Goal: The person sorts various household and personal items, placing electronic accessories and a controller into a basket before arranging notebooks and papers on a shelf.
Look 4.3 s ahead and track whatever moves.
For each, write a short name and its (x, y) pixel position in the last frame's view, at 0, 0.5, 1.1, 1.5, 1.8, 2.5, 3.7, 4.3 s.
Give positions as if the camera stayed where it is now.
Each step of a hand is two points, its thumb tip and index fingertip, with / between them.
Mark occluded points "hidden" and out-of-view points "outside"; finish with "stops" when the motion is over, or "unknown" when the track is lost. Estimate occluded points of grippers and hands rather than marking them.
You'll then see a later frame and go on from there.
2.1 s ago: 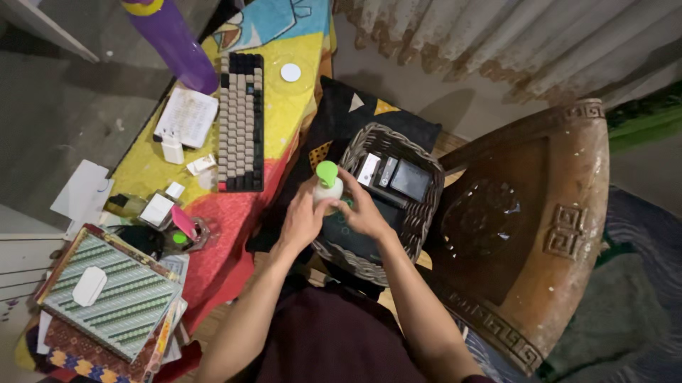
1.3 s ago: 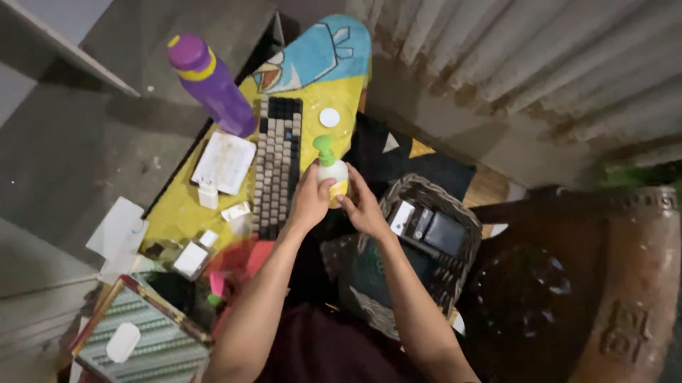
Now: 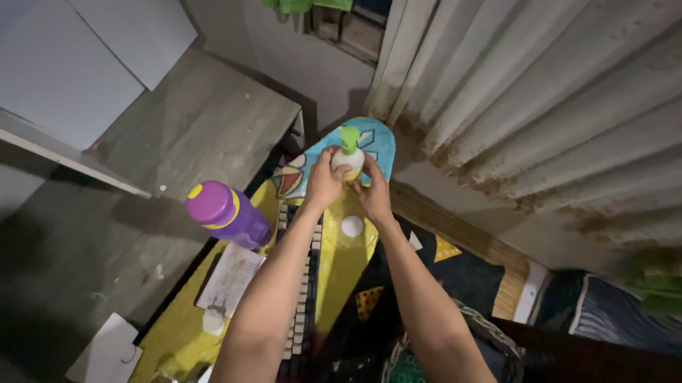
white pump bottle with green top: (347, 159) (346, 163) (341, 144) stops
left hand: (348, 166)/(338, 149) (346, 181)/(331, 154) (320, 261)/(305, 241) outside/(302, 364) outside outside outside outside
right hand: (350, 184)/(364, 153) (351, 186)/(367, 159) (348, 251)/(356, 226) (340, 329)/(341, 306) outside outside outside outside

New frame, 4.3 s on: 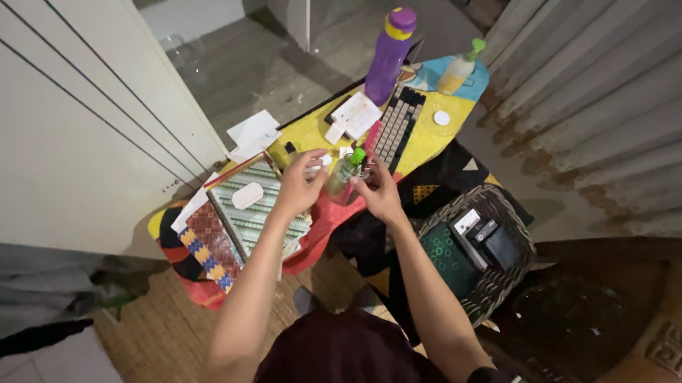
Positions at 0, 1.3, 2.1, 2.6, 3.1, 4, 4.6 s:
glass jar with pens and pink comb: (347, 179) (309, 130) (280, 123) (299, 120) (300, 115) (302, 119) (306, 115)
left hand: (325, 170)/(324, 153) (281, 132)/(280, 110) (261, 140)/(248, 104) (284, 131)/(270, 99) (292, 115)/(283, 95) (292, 127)/(285, 104) (253, 88)/(254, 65)
right hand: (354, 181)/(369, 154) (313, 138)/(323, 93) (282, 123)/(285, 81) (302, 118)/(302, 84) (305, 113)/(308, 83) (318, 117)/(311, 90) (331, 62)/(326, 51)

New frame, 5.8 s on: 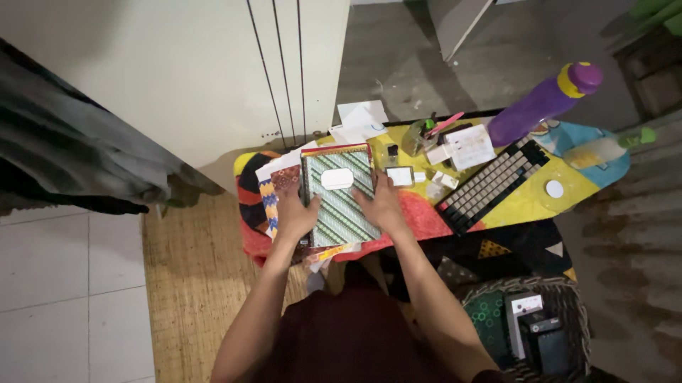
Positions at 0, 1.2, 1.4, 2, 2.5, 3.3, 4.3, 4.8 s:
notebook stack with green striped cover: (340, 196) (324, 205) (332, 186) (340, 184) (359, 161) (442, 23) outside outside
left hand: (317, 197)/(302, 182) (302, 200)/(287, 181) (309, 186)/(293, 169) (319, 199)/(300, 173) (338, 177)/(327, 160) (418, 43)/(399, 20) outside outside
right hand: (355, 193)/(377, 170) (347, 200)/(367, 186) (358, 182)/(365, 165) (362, 193)/(372, 167) (386, 173)/(406, 144) (478, 57)/(499, 23) outside outside

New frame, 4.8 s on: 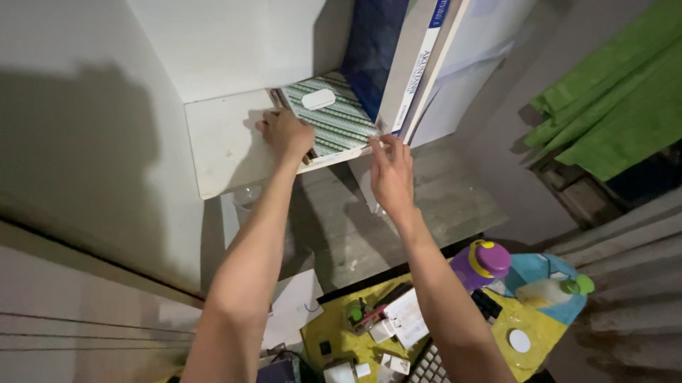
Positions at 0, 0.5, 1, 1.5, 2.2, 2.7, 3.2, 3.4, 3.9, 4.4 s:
notebook stack with blue patterned cover: (277, 374) (277, 374) (277, 374) (277, 374) (277, 374) (277, 374) (284, 367) (287, 365) stops
left hand: (301, 127)/(290, 120) (299, 125)/(281, 98) (309, 123)/(288, 99) (307, 127)/(288, 104) (316, 218)/(307, 182) outside/(248, 355) outside outside outside outside
right hand: (378, 162)/(370, 138) (377, 168)/(371, 139) (377, 168)/(373, 138) (372, 172)/(377, 137) (365, 235)/(382, 201) (334, 380)/(350, 345) outside outside outside outside

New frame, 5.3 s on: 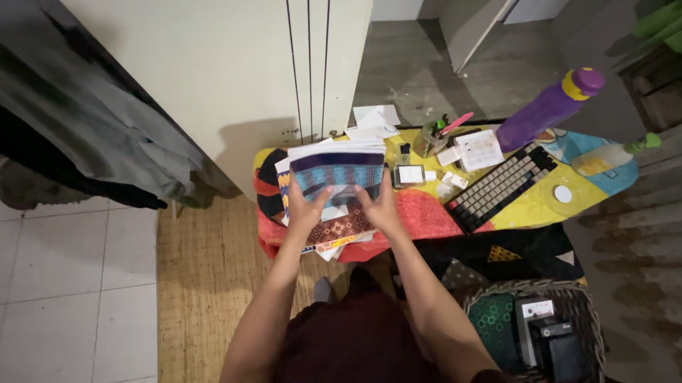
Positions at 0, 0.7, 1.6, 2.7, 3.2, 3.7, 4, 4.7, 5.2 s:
notebook stack with blue patterned cover: (338, 178) (344, 163) (414, 82) outside outside outside outside outside outside
left hand: (332, 187)/(307, 161) (336, 173)/(321, 155) (418, 71)/(399, 27) outside outside outside outside outside outside
right hand: (358, 187)/(371, 168) (376, 171)/(392, 150) (456, 87)/(489, 50) outside outside outside outside outside outside

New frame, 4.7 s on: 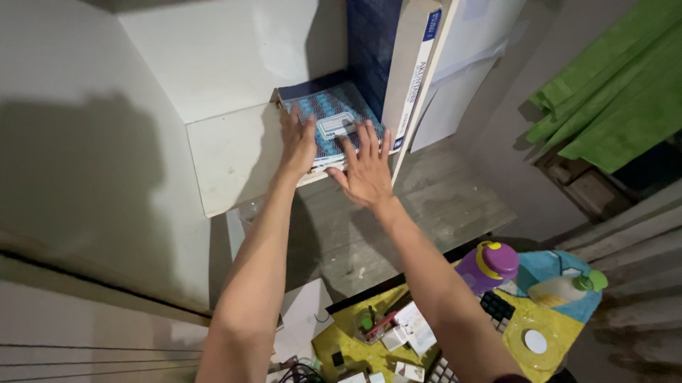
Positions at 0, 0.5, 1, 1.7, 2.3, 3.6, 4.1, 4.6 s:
left hand: (311, 117)/(293, 103) (305, 114)/(283, 98) (337, 142)/(324, 115) (333, 309)/(318, 266) outside outside outside outside
right hand: (326, 168)/(343, 135) (330, 169)/(345, 133) (355, 175)/(372, 138) (376, 311)/(389, 274) outside outside outside outside

